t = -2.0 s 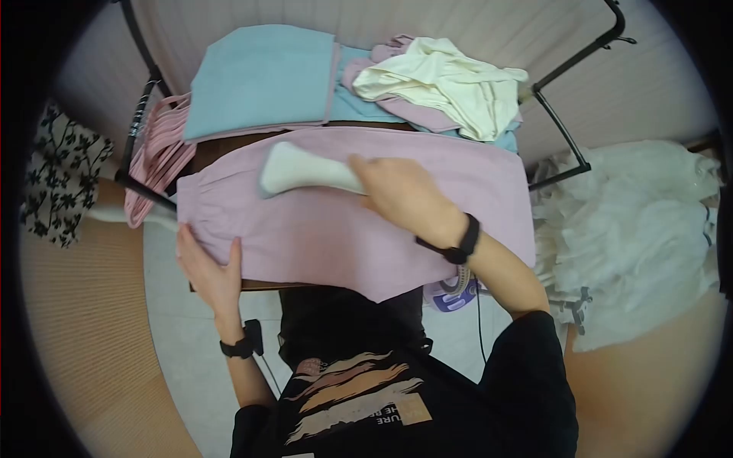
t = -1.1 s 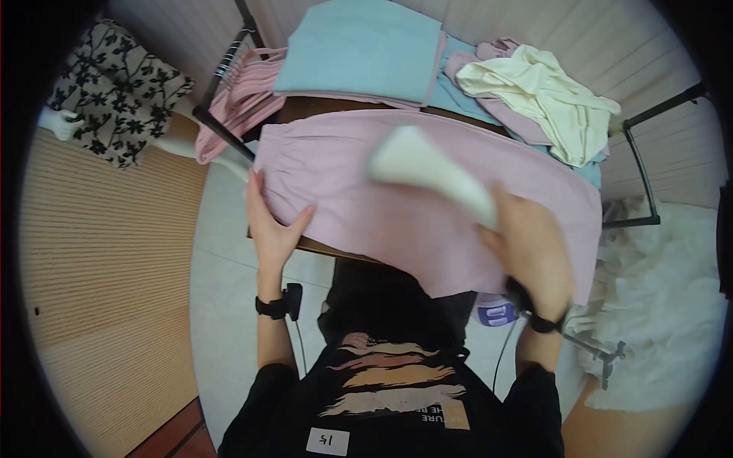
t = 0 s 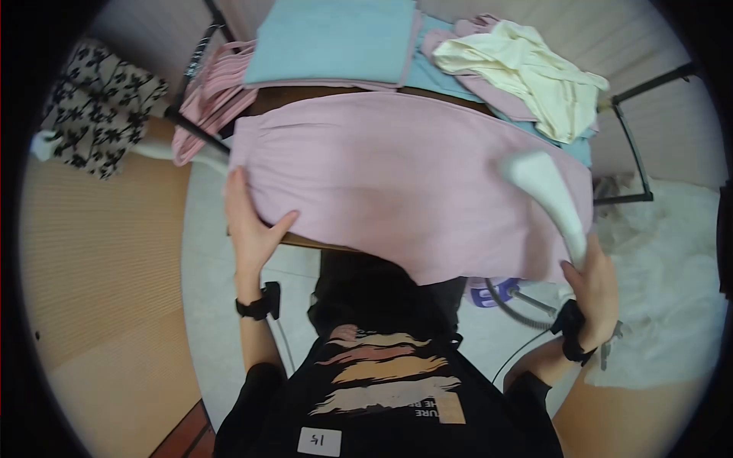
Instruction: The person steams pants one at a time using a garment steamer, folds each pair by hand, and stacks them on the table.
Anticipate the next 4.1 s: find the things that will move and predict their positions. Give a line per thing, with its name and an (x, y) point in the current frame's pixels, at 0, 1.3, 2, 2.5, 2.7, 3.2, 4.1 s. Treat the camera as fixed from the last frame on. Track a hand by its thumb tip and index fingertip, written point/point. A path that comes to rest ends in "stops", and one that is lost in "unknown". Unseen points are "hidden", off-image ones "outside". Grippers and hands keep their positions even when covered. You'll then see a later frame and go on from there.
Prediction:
white garment steamer head: (552, 197) (466, 203) (410, 231) (598, 345) (617, 383) (603, 359) (597, 357)
pink pants: (407, 183) (407, 183) (407, 183) (407, 183) (407, 183) (407, 183) (440, 205)
left hand: (291, 213)/(239, 169) (287, 225)/(234, 168) (290, 230)/(252, 169) (260, 186)/(242, 166) (260, 187)/(240, 168) (255, 186)/(235, 169) (243, 181)/(234, 196)
right hand: (567, 267)/(580, 240) (500, 270)/(518, 250) (458, 277)/(459, 249) (570, 367)/(578, 367) (587, 374)/(587, 376) (579, 347)/(576, 349) (562, 226)/(579, 207)

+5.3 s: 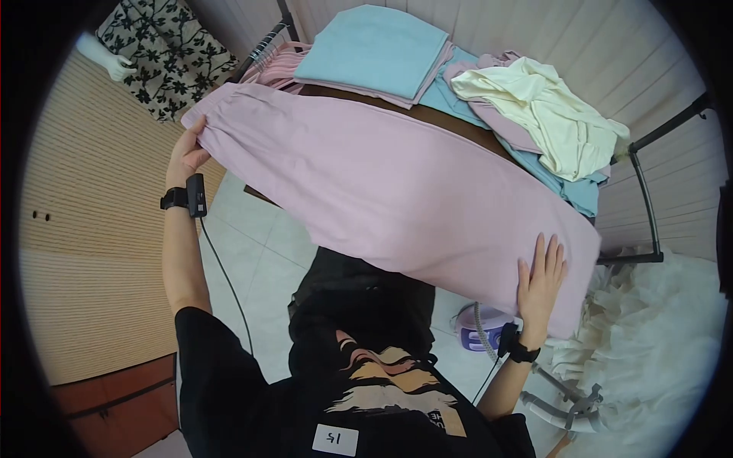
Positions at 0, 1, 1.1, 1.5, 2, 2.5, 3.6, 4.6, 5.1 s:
pink pants: (401, 195) (455, 222) (453, 222) (459, 231) (466, 232) (468, 249) (457, 191) (465, 190) (469, 191)
left hand: (203, 116)/(212, 116) (459, 302)/(486, 282) (441, 294)/(466, 278) (401, 270)/(427, 244) (436, 144)/(447, 120) (417, 173)/(418, 155) (404, 223)/(404, 200) (398, 219)/(404, 205) (400, 217)/(406, 203)
right hand: (525, 263)/(545, 237) (587, 281)/(587, 273) (575, 276)/(584, 270) (581, 285)/(594, 283) (565, 277)/(586, 288) (566, 278)/(592, 267) (503, 294)/(527, 292) (526, 308)/(547, 294) (528, 311)/(556, 289)

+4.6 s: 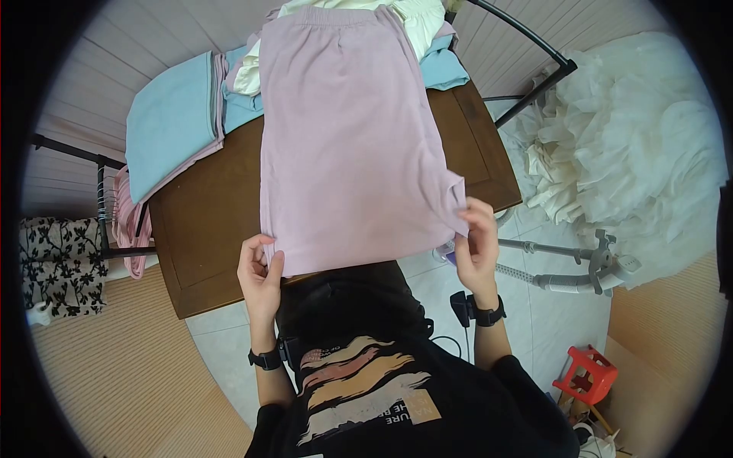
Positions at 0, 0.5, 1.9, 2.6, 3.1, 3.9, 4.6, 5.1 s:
pink pants: (349, 147) (351, 144) (354, 149) (350, 157) (357, 229) (360, 178) (360, 183) (364, 211)
left hand: (279, 254)/(271, 240) (277, 253)/(270, 239) (289, 275)/(273, 249) (229, 271)/(226, 256) (240, 314)/(242, 304) (345, 222)/(338, 180) (272, 298)/(273, 295) (286, 291)/(277, 291)
right hand: (459, 233)/(466, 208) (465, 232)/(477, 189) (463, 239)/(467, 225) (505, 224)/(514, 223) (498, 269)/(504, 268) (368, 216)/(364, 171) (453, 244)/(444, 254) (447, 253)/(436, 271)

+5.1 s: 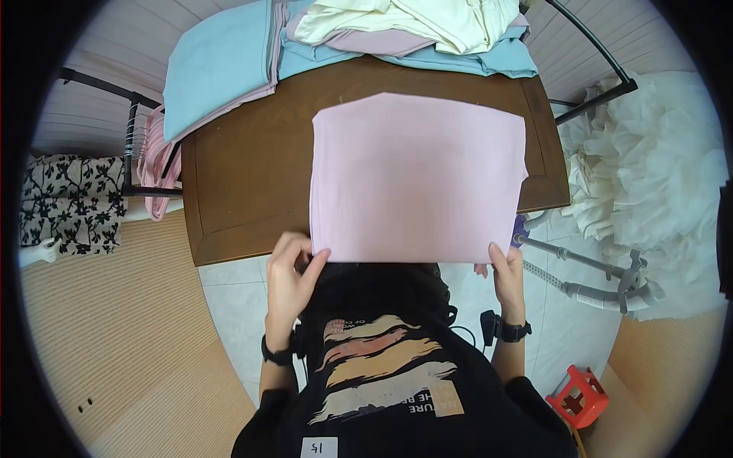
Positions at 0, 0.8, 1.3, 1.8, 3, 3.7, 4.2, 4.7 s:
pink pants: (416, 181) (327, 181) (178, 26) (213, 61) (221, 60) stops
cream pants: (418, 19) (418, 19) (418, 19) (418, 19) (418, 19) outside (417, 85) (402, 92)
left hand: (322, 251)/(311, 249) (158, 214)/(174, 183) (113, 102)/(125, 94) (160, 118)/(146, 112) (278, 199)/(259, 162) (303, 202)/(295, 177) (314, 204)/(318, 176) (305, 226)/(299, 197)
right hand: (494, 240)/(479, 256) (481, 120)/(452, 109) (210, 11)/(218, 23) (253, 34)/(268, 11) (472, 14)/outside (546, 1)/outside (369, 343)/(335, 287) (386, 230)/(364, 208)

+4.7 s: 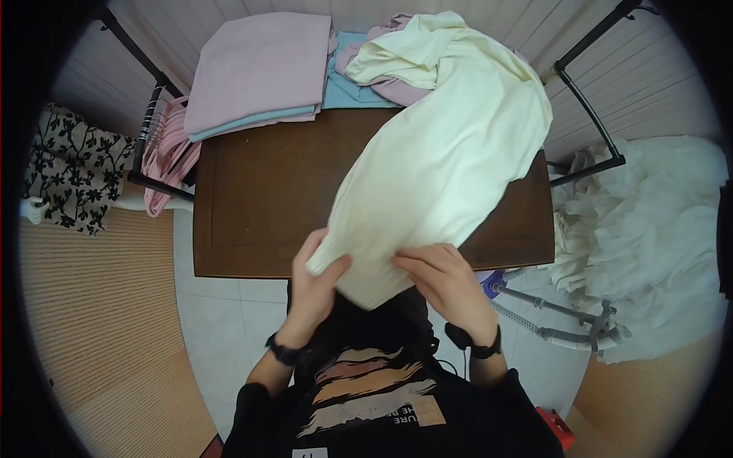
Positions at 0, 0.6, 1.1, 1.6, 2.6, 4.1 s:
cream pants: (441, 155) (364, 212) (311, 249) (276, 251) (399, 205) (368, 210)
left hand: (340, 261)/(334, 231) (212, 302)/(210, 291) (164, 319)/(156, 312) (119, 324)/(110, 317) (170, 206)/(157, 186) (231, 232)/(230, 202)
right hand: (417, 274)/(405, 254) (432, 114)/(422, 103) (397, 172)/(393, 150) (422, 170)/(402, 153) (633, 171)/(646, 153) (538, 161)/(537, 150)

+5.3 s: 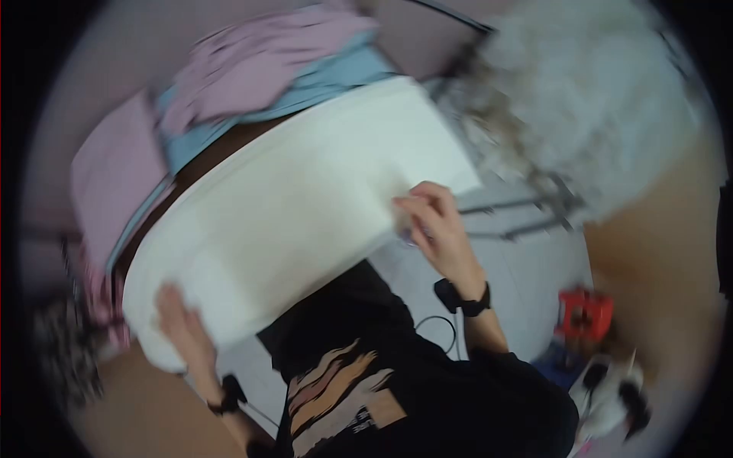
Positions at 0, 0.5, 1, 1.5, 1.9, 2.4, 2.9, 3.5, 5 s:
white garment steamer head: (550, 222) (550, 222) (607, 183) (124, 336) (233, 205) (412, 99) (146, 338) (508, 129) (292, 174)
left hand: (192, 310)/(175, 285) (177, 318)/(157, 305) (174, 340)/(149, 339) (180, 341)/(147, 359) (177, 341)/(147, 352) (180, 342)/(148, 350) (188, 351)/(147, 362) unknown
right hand: (421, 225)/(404, 203) (534, 234)/(545, 234) (558, 220)/(562, 213) (157, 315)/(149, 302) (290, 210)/(277, 179) (455, 152)/(469, 123) (183, 322)/(178, 314) (531, 169)/(541, 150) (356, 238)/(352, 193)

